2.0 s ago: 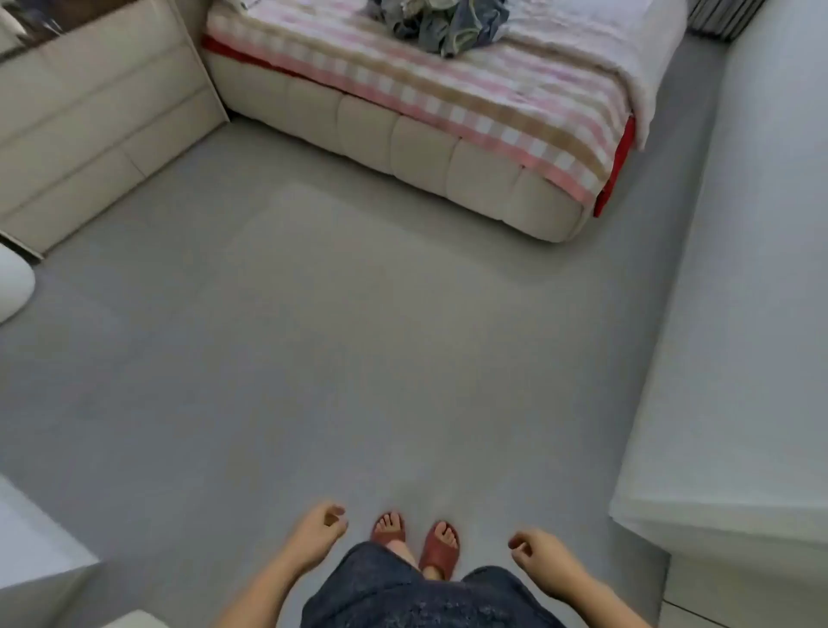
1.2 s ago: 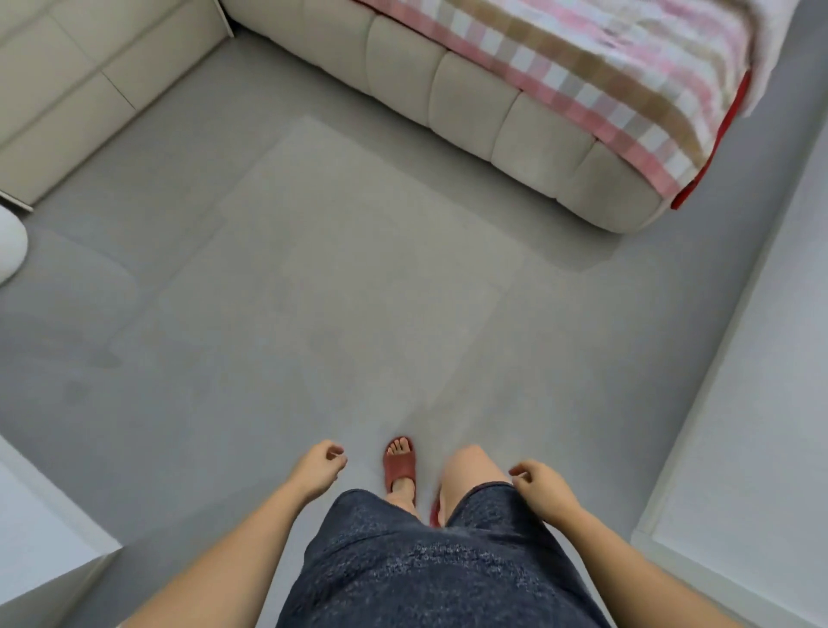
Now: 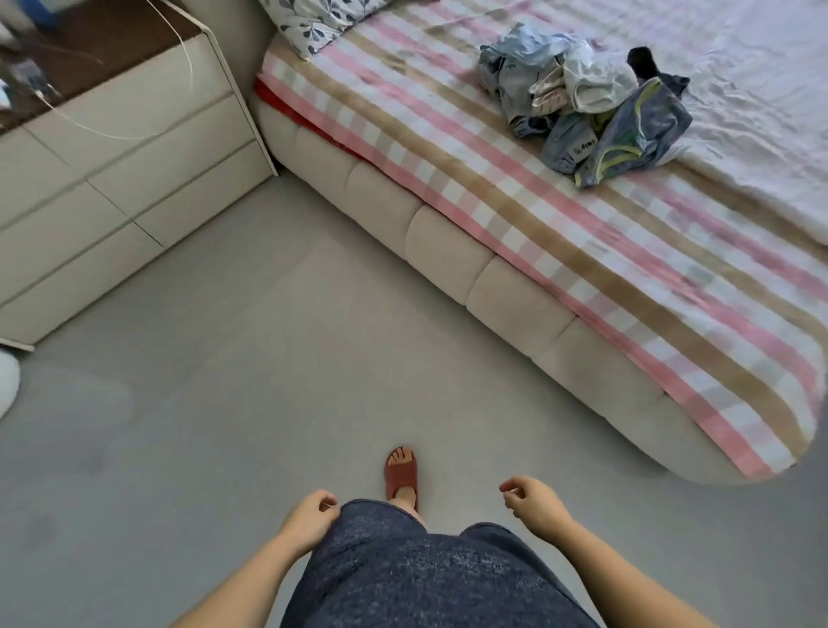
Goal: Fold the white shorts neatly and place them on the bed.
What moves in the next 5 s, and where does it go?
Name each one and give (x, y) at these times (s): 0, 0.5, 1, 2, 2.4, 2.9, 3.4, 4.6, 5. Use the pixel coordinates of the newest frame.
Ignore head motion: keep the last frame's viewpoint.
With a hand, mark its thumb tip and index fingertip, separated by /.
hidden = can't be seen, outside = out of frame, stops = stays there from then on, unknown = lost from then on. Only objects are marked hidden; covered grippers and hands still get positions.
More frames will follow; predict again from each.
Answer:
white shorts: (599, 78) (599, 78) (599, 78) (599, 78) (599, 78) (594, 62) (551, 15) (523, 7) (519, 15)
left hand: (333, 512)/(334, 509) (370, 335)/(370, 337) (388, 247)/(390, 250) (474, 65)/(478, 71) (547, 83)/(555, 85) (568, 78)/(574, 73) outside outside outside
right hand: (507, 492)/(501, 491) (525, 388)/(521, 394) (528, 254)/(522, 262) (502, 94)/(499, 98) (561, 100)/(571, 99) (573, 86)/(575, 88) (548, 12)/outside outside outside

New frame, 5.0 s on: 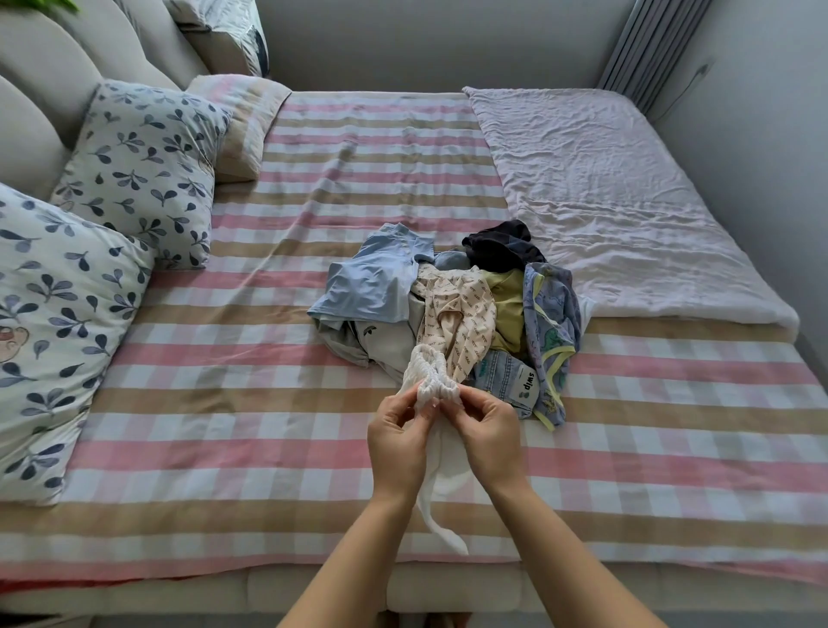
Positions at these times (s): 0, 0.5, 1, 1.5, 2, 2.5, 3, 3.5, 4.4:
white shorts: (436, 414) (407, 437) (303, 403) (261, 310) (292, 398) (295, 406) (310, 405) (303, 400) (219, 398)
left hand: (434, 398)/(429, 381) (380, 404)/(389, 397) (292, 368)/(297, 350) (235, 310)/(234, 299) (275, 460)/(275, 450) (286, 406)/(286, 397) (300, 375)/(284, 365) (277, 390)/(273, 391) (256, 365)/(248, 349)
right hand: (439, 397)/(435, 383) (399, 413)/(399, 392) (327, 361)/(323, 344) (278, 309)/(272, 289) (306, 456)/(302, 442) (320, 410)/(321, 398) (334, 380)/(349, 368) (327, 386)/(326, 389) (302, 364)/(301, 355)

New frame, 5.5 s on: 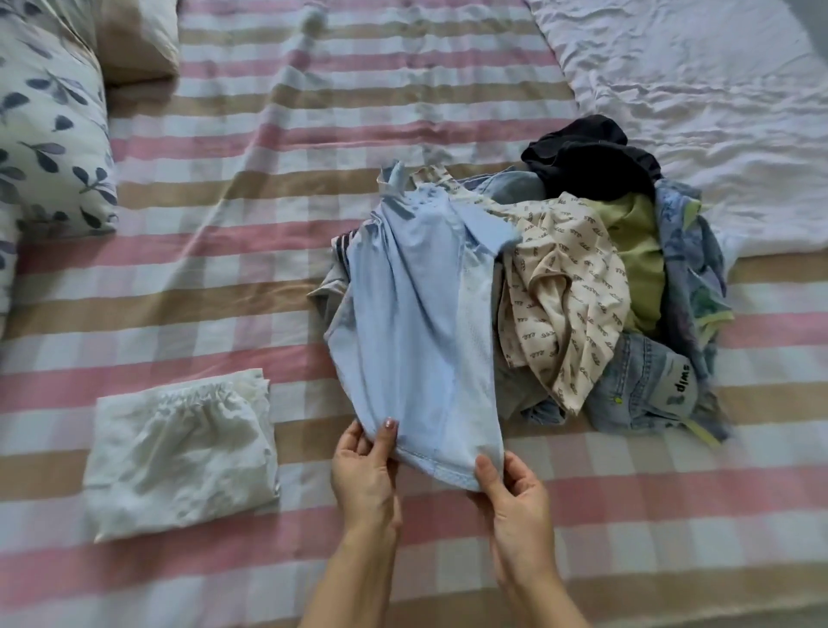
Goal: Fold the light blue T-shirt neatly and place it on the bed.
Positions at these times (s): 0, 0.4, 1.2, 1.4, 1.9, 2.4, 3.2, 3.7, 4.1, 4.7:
light blue T-shirt: (420, 330) (439, 459) (448, 481) (447, 479) (451, 491) (463, 548) outside outside (417, 566) (409, 513)
left hand: (391, 423)/(380, 408) outside (409, 388)/(411, 378) (403, 375)/(398, 354) (404, 385)/(398, 332) (345, 435)/(346, 435) outside outside (295, 430)/(289, 447) (339, 379)/(331, 367)
right hand: (473, 460)/(463, 452) (537, 618)/(531, 618) (442, 365)/(463, 326) (439, 365)/(454, 342) (442, 371)/(438, 375) (552, 444)/(547, 458) outside outside (494, 407)/(496, 413) (481, 364)/(483, 359)

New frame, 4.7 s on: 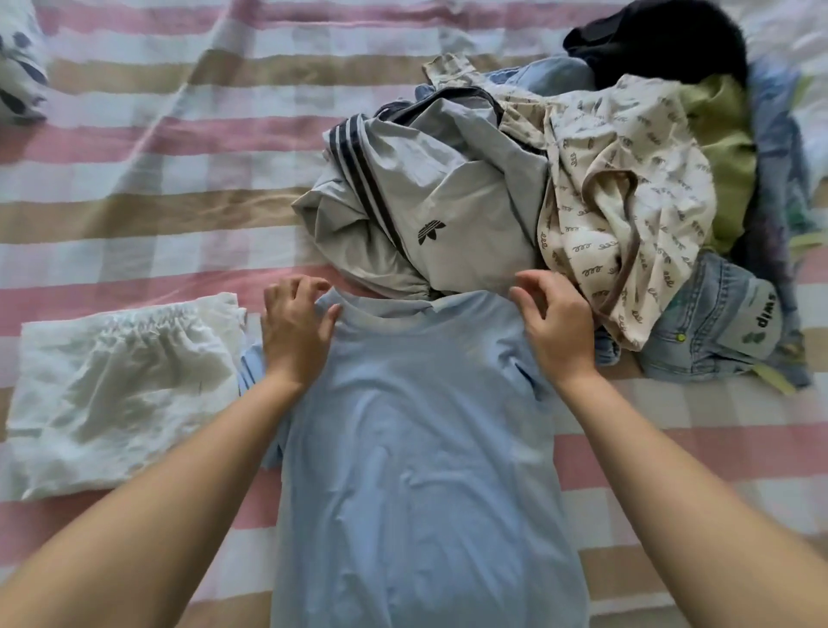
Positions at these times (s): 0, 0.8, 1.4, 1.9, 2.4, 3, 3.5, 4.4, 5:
light blue T-shirt: (420, 466) (457, 471) (473, 456) (422, 476) (451, 477) (389, 460) (388, 451) (397, 483) (418, 478)
left hand: (332, 305)/(323, 291) (496, 299)/(507, 300) (510, 293)/(516, 295) (498, 302)/(500, 288) (504, 310)/(513, 304) (232, 383)/(226, 356) (242, 362)/(234, 369) (198, 408)/(212, 373) (376, 399)/(372, 345)
right hand: (515, 285)/(517, 280) (553, 377)/(561, 378) (621, 328)/(640, 327) (430, 370)/(433, 354) (528, 406)/(538, 366) (317, 354)/(300, 343) (310, 332)/(307, 331) (347, 414)/(334, 387) (462, 378)/(453, 360)

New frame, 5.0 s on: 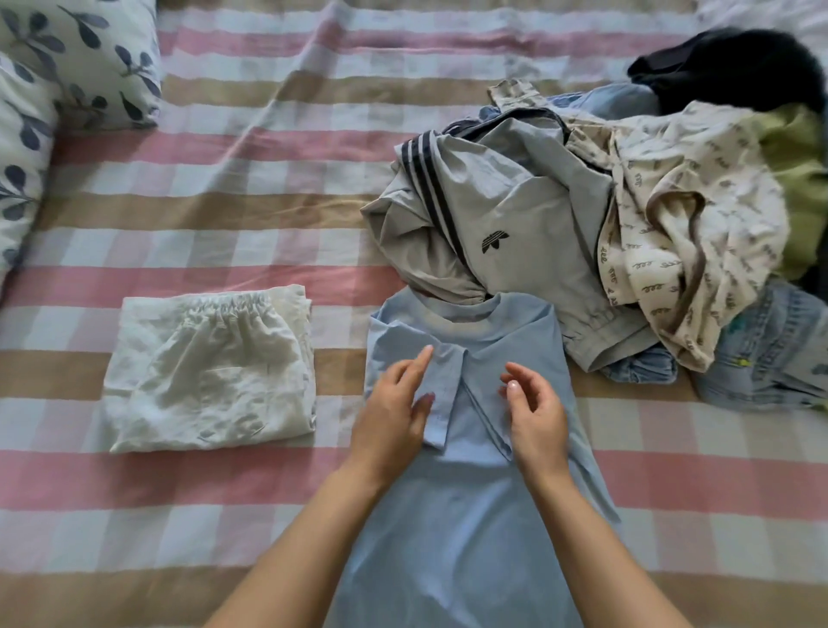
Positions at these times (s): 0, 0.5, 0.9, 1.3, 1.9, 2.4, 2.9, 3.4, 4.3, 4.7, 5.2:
light blue T-shirt: (466, 473) (470, 463) (468, 459) (466, 465) (465, 460) (462, 456) (480, 541) (494, 455) (490, 421) (473, 464) (462, 468)
left hand: (429, 393)/(429, 341) (375, 313)/(375, 324) (371, 302)/(363, 298) (351, 483)/(349, 473) (329, 609)/(324, 616) outside outside (327, 436)/(328, 423) (348, 478)/(353, 485) (307, 538)/(312, 549) (575, 442)/(574, 428)
right hand: (513, 382)/(504, 364) (538, 321)/(540, 329) (549, 311)/(549, 303) (584, 489)/(599, 475) (603, 621)/(628, 609) outside outside (662, 418)/(658, 414) (630, 489)/(620, 511) (629, 532)/(633, 563) (622, 554)/(641, 545)

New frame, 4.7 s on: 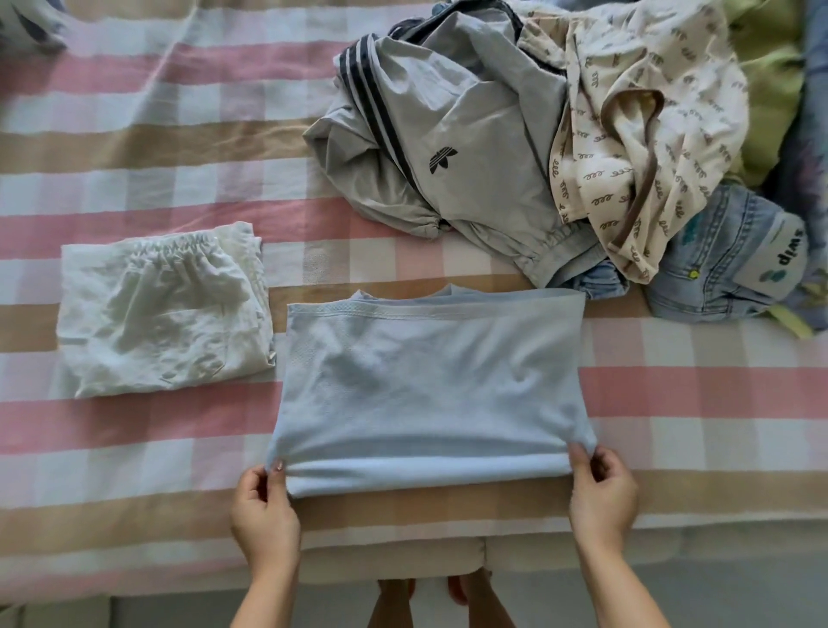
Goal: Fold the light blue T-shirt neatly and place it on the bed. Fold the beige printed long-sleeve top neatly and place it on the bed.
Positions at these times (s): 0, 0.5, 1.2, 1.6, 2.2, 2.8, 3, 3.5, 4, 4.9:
light blue T-shirt: (433, 388) (451, 394) (468, 383) (422, 385) (334, 388) (314, 391) (311, 392) outside (75, 304) (135, 259)
left hand: (276, 462)/(282, 471) (524, 360)/(524, 348) (514, 337)/(513, 321) (505, 336)/(506, 315) (323, 348)/(319, 319) (323, 383)/(306, 387) (330, 388)/(325, 377) (34, 309)/(3, 258) (109, 361)/(47, 319) (544, 233)/(557, 216)
right hand: (575, 439)/(576, 464) (566, 457)/(585, 449) (533, 465)/(559, 455) (510, 460)/(541, 445) (296, 488)/(277, 470) (401, 344)/(397, 366) (391, 358)/(387, 368) (146, 271)/(130, 244) (200, 331)/(206, 312) (591, 250)/(584, 223)

